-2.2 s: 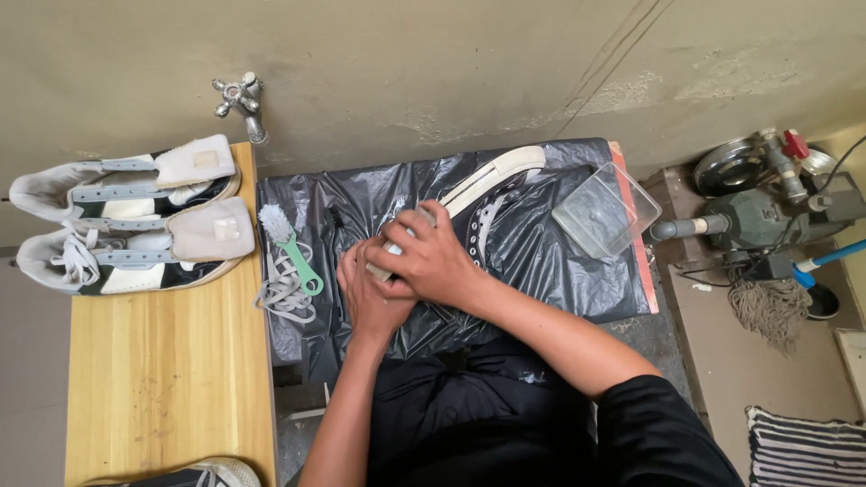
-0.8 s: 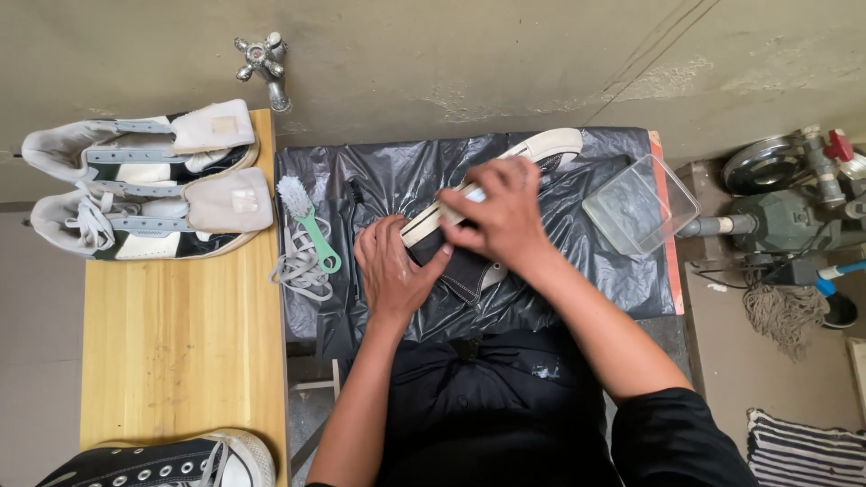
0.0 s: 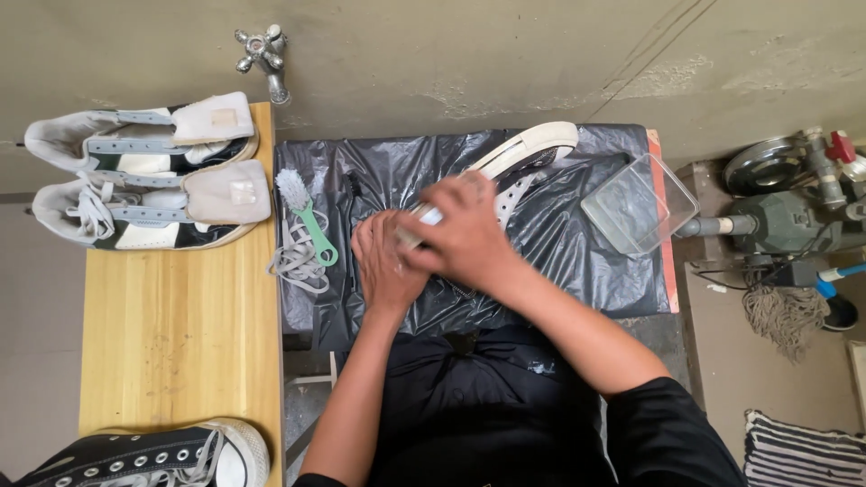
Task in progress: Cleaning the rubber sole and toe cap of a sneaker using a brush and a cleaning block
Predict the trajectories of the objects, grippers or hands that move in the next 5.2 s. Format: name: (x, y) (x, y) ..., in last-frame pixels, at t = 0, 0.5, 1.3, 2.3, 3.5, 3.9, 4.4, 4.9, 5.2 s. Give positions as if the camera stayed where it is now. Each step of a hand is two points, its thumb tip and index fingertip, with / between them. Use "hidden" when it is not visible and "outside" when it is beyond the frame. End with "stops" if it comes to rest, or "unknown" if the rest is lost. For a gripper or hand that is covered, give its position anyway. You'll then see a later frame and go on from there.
wooden scrub brush: (429, 218) (489, 165) (425, 213) (523, 139) (498, 163) (430, 211) (560, 113) (415, 218) (443, 192)
unlaced black high-top sneaker: (497, 192) (473, 225) (500, 186) (474, 223) (469, 228) (492, 195) (475, 212) (485, 199) (503, 188)
right hand: (394, 242)/(400, 221) (458, 186)/(464, 164) (390, 239)/(391, 216) (486, 152)/(499, 132) (458, 181)/(467, 157) (394, 241)/(395, 222) (531, 125)/(536, 101) (373, 252)/(384, 228) (411, 221)/(411, 201)

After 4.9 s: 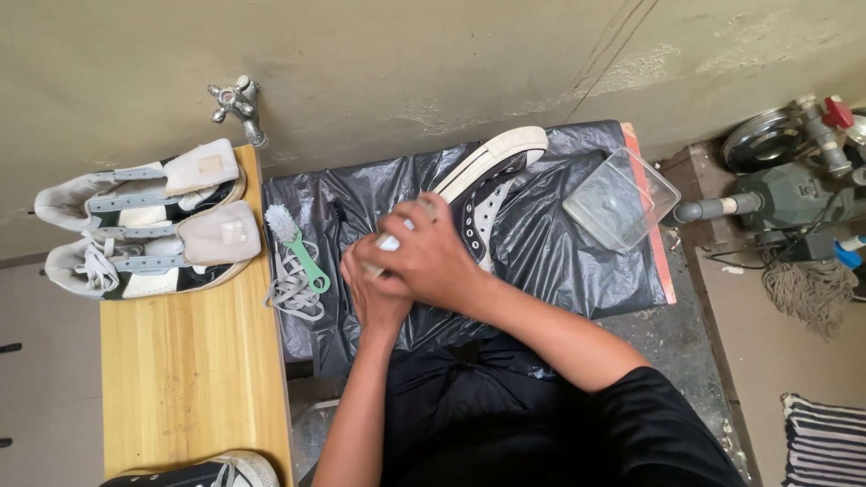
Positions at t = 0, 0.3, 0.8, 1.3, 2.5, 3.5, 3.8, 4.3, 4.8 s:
wooden scrub brush: (395, 238) (421, 210) (545, 121) (394, 255) (398, 260) (419, 231) (427, 207) (507, 129) (466, 175)
unlaced black high-top sneaker: (468, 211) (486, 198) (463, 225) (469, 212) (468, 215) (484, 197) (488, 197) (455, 231) (449, 241)
right hand: (357, 275)/(367, 251) (393, 241)/(392, 222) (521, 127)/(522, 109) (368, 294)/(365, 275) (365, 290)/(369, 276) (382, 260)/(385, 237) (399, 233)/(398, 217) (480, 138)/(487, 121) (461, 207)/(454, 161)

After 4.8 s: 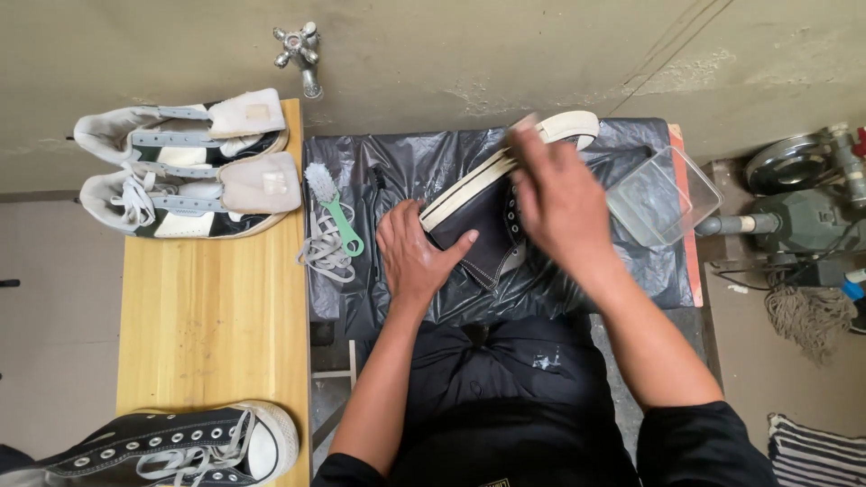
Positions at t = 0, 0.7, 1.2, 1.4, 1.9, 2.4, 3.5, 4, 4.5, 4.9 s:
wooden scrub brush: (529, 143) (430, 216) (497, 164) (525, 144) (534, 137) (442, 207) (442, 215) (490, 170) (592, 112) (438, 221)
unlaced black high-top sneaker: (491, 214) (510, 194) (483, 216) (493, 204) (495, 209) (512, 189) (506, 194) (524, 170) (499, 199) (503, 192)
left hand: (473, 234)/(421, 206) (453, 231)/(425, 202) (470, 227)/(426, 204) (470, 222)/(426, 201) (471, 231)/(426, 205) (443, 222)/(429, 205) (451, 231)/(422, 214) (468, 228)/(430, 209) (470, 230)/(429, 212) (450, 236)/(422, 215)
right hand: (518, 177)/(519, 128) (436, 230)/(417, 218) (488, 190)/(475, 162) (513, 171)/(504, 139) (527, 167)/(532, 128) (453, 214)/(430, 206) (439, 244)/(430, 220) (487, 202)/(479, 181) (579, 135)/(586, 99) (441, 248)/(428, 230)

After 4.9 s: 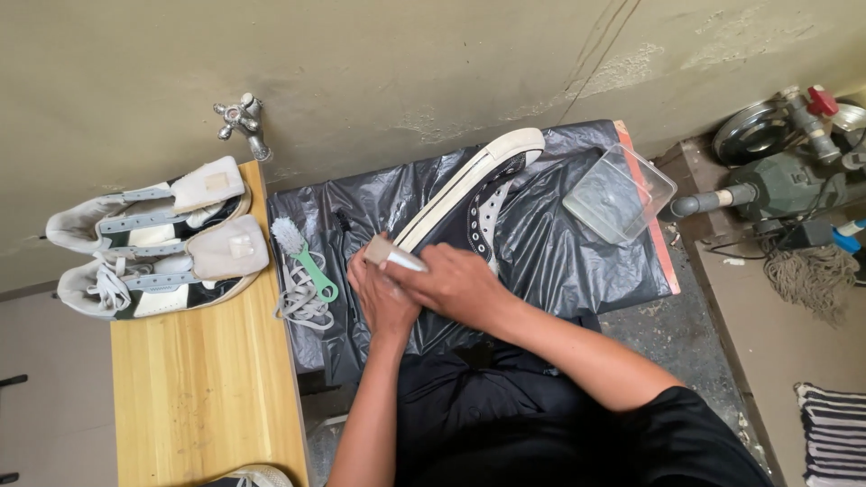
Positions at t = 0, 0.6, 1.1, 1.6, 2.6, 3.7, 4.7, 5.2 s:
wooden scrub brush: (398, 258) (509, 137) (474, 174) (410, 239) (391, 258) (399, 242) (532, 126) (403, 232)
right hand: (405, 284)/(390, 268) (503, 168)/(499, 141) (466, 209)/(463, 184) (416, 264)/(400, 248) (398, 285)/(387, 271) (400, 270)/(392, 250) (524, 138)/(528, 105) (409, 255)/(392, 236)

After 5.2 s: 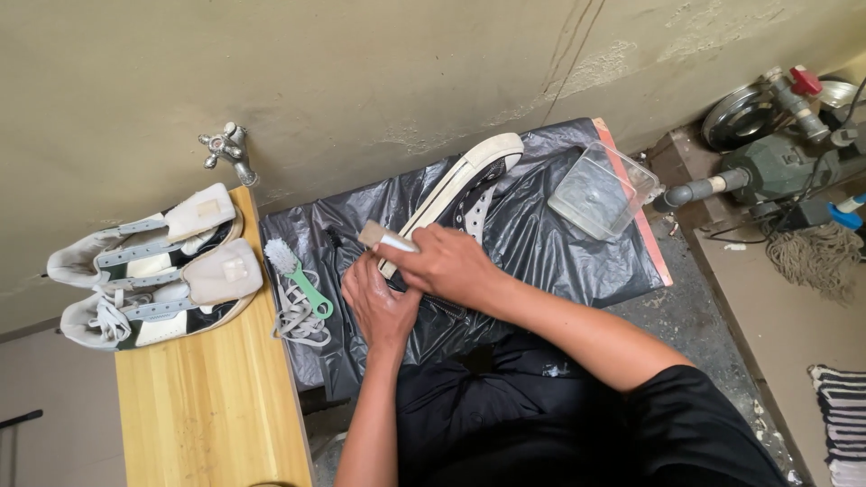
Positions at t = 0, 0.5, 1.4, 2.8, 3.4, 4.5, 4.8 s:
wooden scrub brush: (390, 242) (507, 125) (376, 258) (461, 167) (409, 222) (451, 162) (378, 261)
unlaced black high-top sneaker: (453, 214) (445, 230) (447, 223) (443, 237) (455, 208) (440, 238) (451, 223)
right hand: (397, 264)/(380, 247) (505, 139)/(500, 109) (384, 282)/(375, 267) (463, 195)/(462, 173) (409, 250)/(402, 227) (448, 198)/(446, 172) (383, 283)/(374, 268)

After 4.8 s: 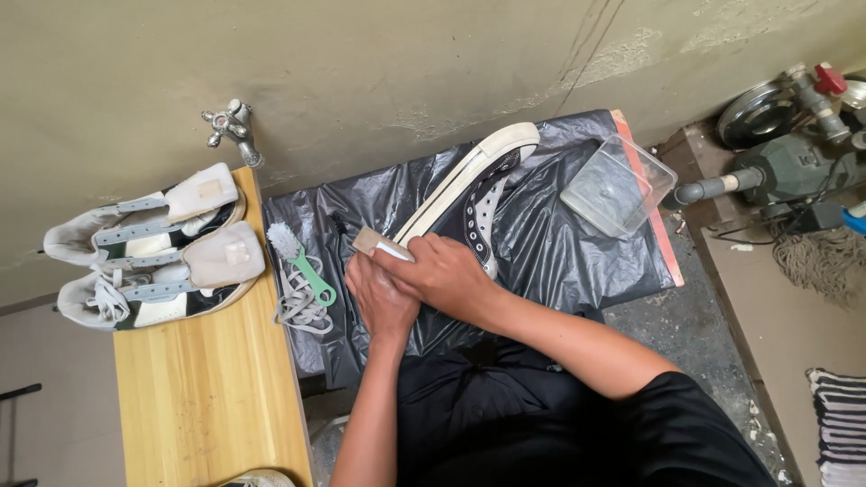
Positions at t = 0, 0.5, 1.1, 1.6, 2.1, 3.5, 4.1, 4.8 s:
wooden scrub brush: (386, 250) (515, 113) (383, 256) (512, 118) (513, 130) (395, 241) (468, 145) (517, 114)
left hand: (414, 267)/(387, 256) (431, 262)/(389, 251) (422, 266)/(382, 257) (431, 261)/(388, 251) (430, 263)/(389, 254) (416, 265)/(385, 251) (430, 261)/(388, 253) (427, 264)/(387, 256)
right hand: (391, 274)/(382, 257) (512, 136)/(514, 106) (387, 283)/(378, 266) (510, 145)/(509, 116) (505, 156)/(512, 122) (399, 268)/(388, 245) (468, 175)/(463, 149) (511, 130)/(513, 94)

